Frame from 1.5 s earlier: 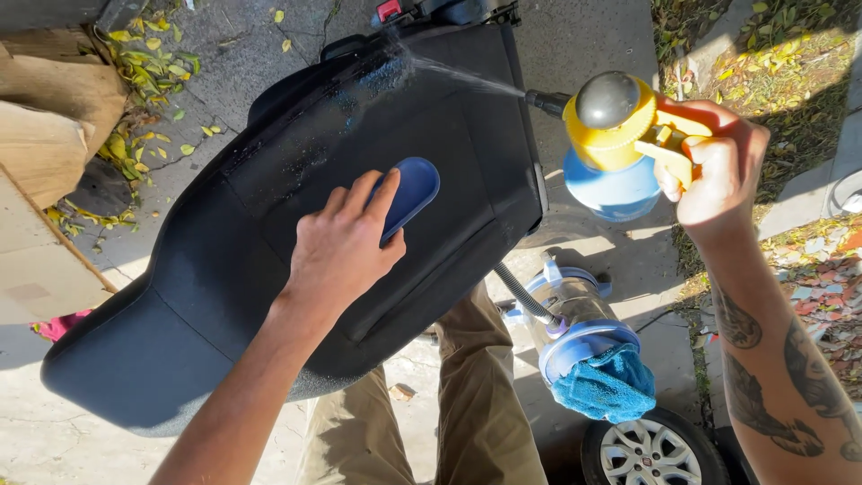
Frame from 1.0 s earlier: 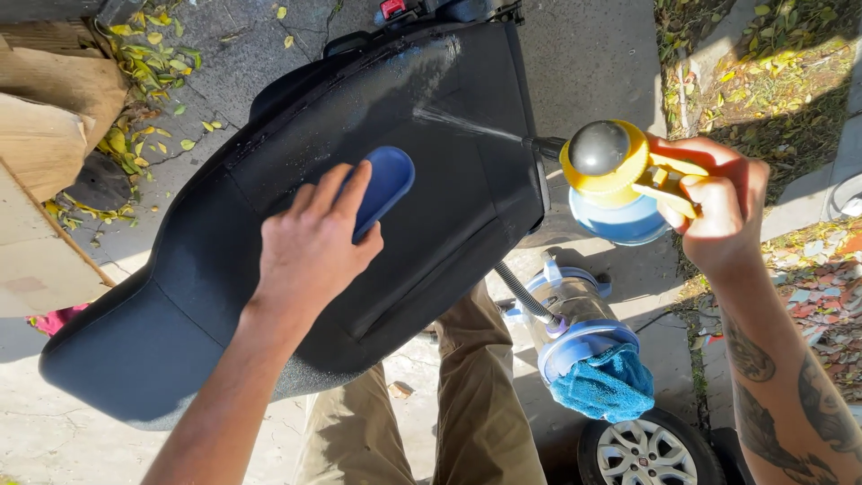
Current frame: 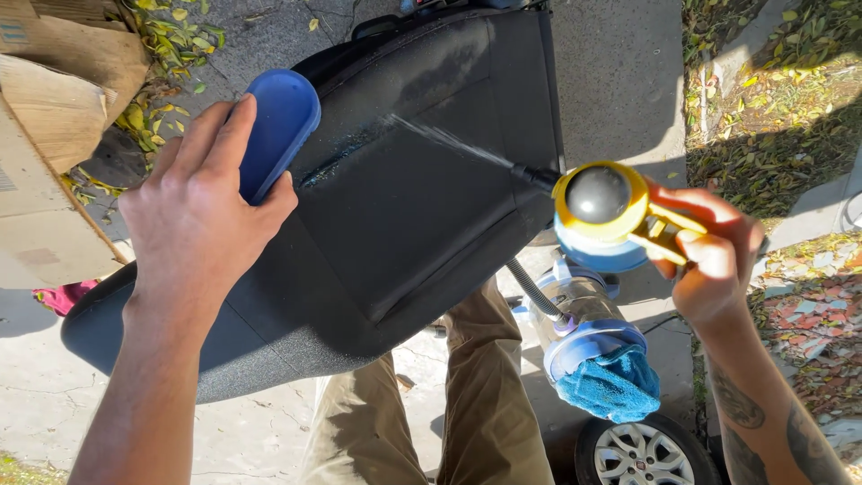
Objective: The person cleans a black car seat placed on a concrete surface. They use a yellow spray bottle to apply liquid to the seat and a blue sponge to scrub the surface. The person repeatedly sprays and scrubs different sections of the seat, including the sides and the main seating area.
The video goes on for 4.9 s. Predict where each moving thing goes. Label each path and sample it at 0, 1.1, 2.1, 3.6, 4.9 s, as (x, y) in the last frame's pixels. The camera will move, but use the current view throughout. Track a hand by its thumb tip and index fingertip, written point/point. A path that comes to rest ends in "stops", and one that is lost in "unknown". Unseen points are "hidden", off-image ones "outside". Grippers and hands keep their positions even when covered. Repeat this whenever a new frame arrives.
yellow and blue pump spray bottle: (602, 216) (638, 207) (648, 147) (708, 122) (708, 122)
blue oval scrub brush: (272, 135) (314, 146) (278, 136) (465, 43) (438, 210)
left hand: (269, 174)/(244, 103) (301, 181)/(287, 114) (264, 169)/(260, 107) (461, 87)/(476, 44) (446, 188)/(464, 181)
right hand: (691, 238)/(660, 202) (716, 229)/(687, 196) (647, 183)/(689, 133) (513, 161)/(543, 144) (462, 248)/(475, 205)

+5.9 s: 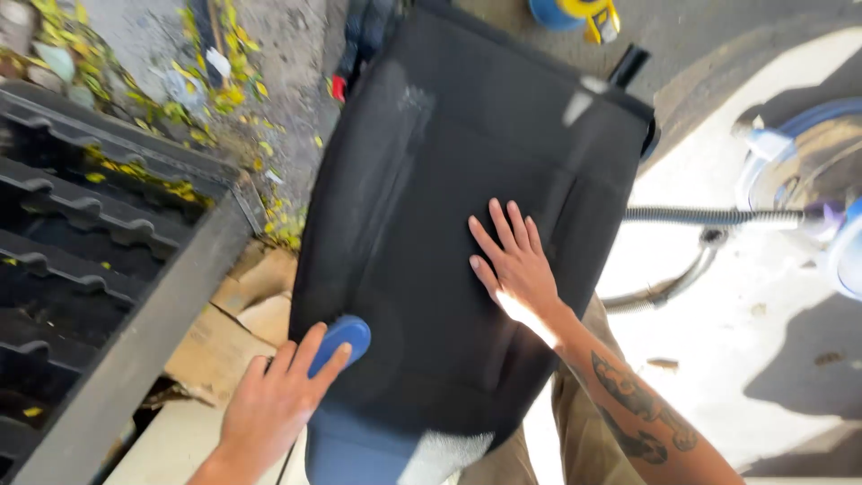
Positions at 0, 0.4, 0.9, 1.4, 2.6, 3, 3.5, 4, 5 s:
blue oval scrub brush: (338, 348) (337, 336) (332, 376) (311, 360) (339, 139) (339, 164) (367, 136) (406, 210) (437, 166)
left hand: (316, 358)/(346, 319) (326, 341)/(353, 321) (312, 367)/(342, 348) (303, 365)/(327, 339) (350, 173)/(343, 142) (357, 185)/(353, 153) (373, 156)/(376, 135) (415, 225)/(400, 202) (353, 335)/(333, 309)
right hand: (479, 263)/(479, 225) (476, 265)/(474, 227) (471, 264)/(469, 226) (470, 267)/(469, 229) (473, 273)/(472, 233) (476, 274)/(473, 233) (475, 268)/(469, 228) (404, 246)/(385, 189) (433, 209)/(415, 168)

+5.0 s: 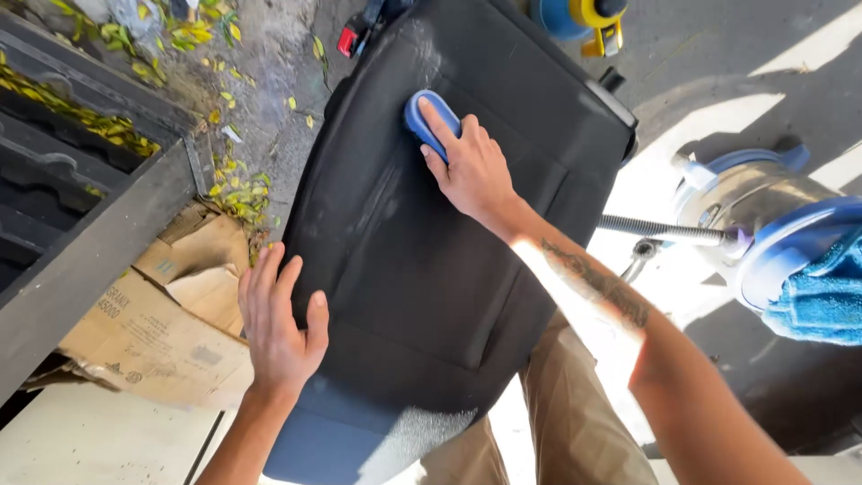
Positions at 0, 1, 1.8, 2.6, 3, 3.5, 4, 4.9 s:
blue oval scrub brush: (435, 125) (380, 157) (405, 68) (383, 137) (386, 135) (368, 186) (340, 294) (320, 175)
left hand: (318, 293)/(297, 259) (327, 288)/(304, 242) (322, 292)/(281, 237) (294, 324)/(247, 237) (294, 329)/(248, 242) (291, 328)/(241, 239) (294, 319)/(247, 232) (285, 311)/(245, 245)
right hand: (418, 171)/(411, 122) (373, 204)/(372, 153) (393, 113)/(383, 55) (371, 183)/(357, 128) (372, 182)/(363, 130) (364, 237)/(352, 185) (351, 294)/(331, 249) (333, 190)/(296, 140)

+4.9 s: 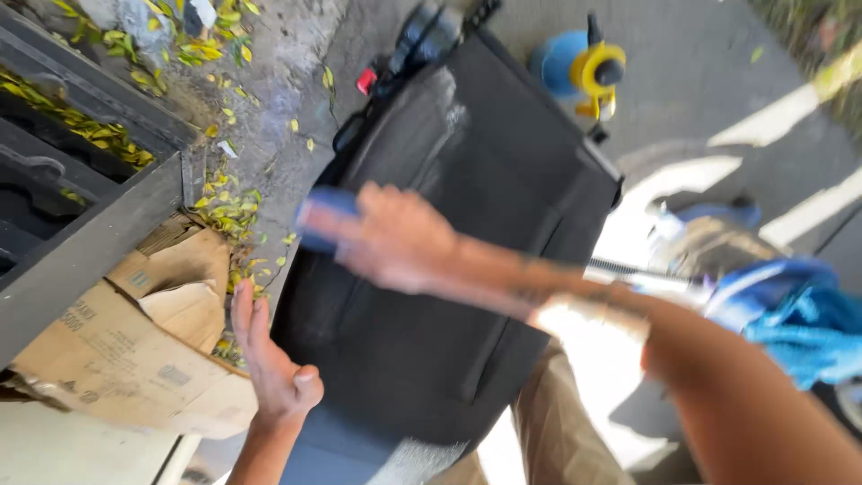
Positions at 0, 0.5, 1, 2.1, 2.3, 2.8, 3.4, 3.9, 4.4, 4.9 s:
yellow and blue pump spray bottle: (579, 67) (579, 67) (579, 67) (671, 179) (618, 240) (640, 253) (658, 247) (680, 235) (728, 240) (718, 272)
blue oval scrub brush: (334, 222) (385, 171) (444, 276) (384, 310) (364, 286) (353, 286) (463, 323) (405, 265) (476, 303) (478, 336)
left hand: (305, 367)/(261, 298) (323, 364)/(280, 293) (469, 269)/(439, 231) (380, 308)/(372, 268) (381, 306)/(355, 271) (371, 306)/(363, 280) (455, 329)/(455, 321) (422, 286)/(421, 281) (474, 340)/(476, 319) (469, 361)/(468, 334)
right hand: (345, 236)/(312, 190) (398, 195)/(372, 152) (481, 286)/(439, 250) (728, 220)/(734, 219) (677, 254)/(695, 259) (707, 244)/(704, 249) (729, 248)/(731, 257) (761, 236)/(758, 246) (826, 249)/(784, 253) (809, 287)/(765, 282)

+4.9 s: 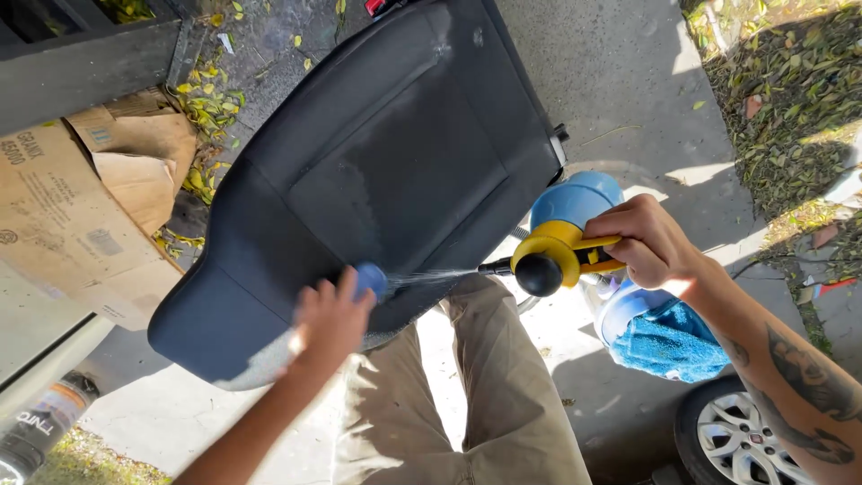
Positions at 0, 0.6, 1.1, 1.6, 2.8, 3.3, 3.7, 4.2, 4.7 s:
yellow and blue pump spray bottle: (563, 238) (580, 207) (594, 190) (596, 183) (620, 163) (624, 158) (621, 149) (584, 131) (586, 151)
blue oval scrub brush: (362, 287) (378, 259) (395, 242) (373, 190) (445, 199) (409, 129) (413, 121) (430, 173) (397, 74)
left hand: (348, 310)/(353, 283) (356, 301)/(370, 268) (373, 262)/(382, 240) (383, 212)/(368, 189) (427, 207)/(435, 192) (414, 170)/(419, 149) (411, 160)/(420, 139) (422, 168)/(421, 166) (403, 94)/(401, 93)
right hand: (620, 256)/(594, 251) (631, 222)/(599, 213) (647, 201)/(619, 193) (658, 188)/(627, 188) (670, 174)/(642, 175) (669, 167)/(644, 173) (670, 170)/(643, 174) (614, 159)/(609, 170) (605, 170)/(611, 193)

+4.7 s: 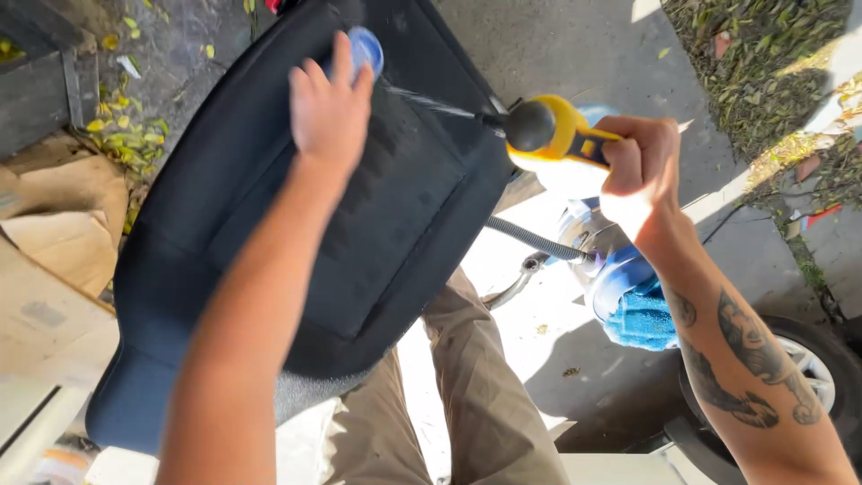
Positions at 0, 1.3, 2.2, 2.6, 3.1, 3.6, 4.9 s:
yellow and blue pump spray bottle: (555, 141) (562, 249) (572, 266) (569, 275) (574, 290) (576, 300) (547, 299)
blue oval scrub brush: (358, 58) (362, 128) (323, 237) (333, 227) (342, 229) (355, 247) (412, 178)
left hand: (368, 79)/(366, 79) (357, 144)/(365, 133) (300, 242)/(329, 221) (298, 241)/(337, 221) (309, 240)/(344, 225) (328, 260)/(356, 245) (380, 195)/(407, 186)
right hand: (600, 141)/(610, 166) (596, 269)/(603, 283) (615, 298)/(590, 299) (610, 310)/(591, 317) (610, 328)/(587, 325) (612, 346)/(591, 346) (533, 352)/(551, 335)

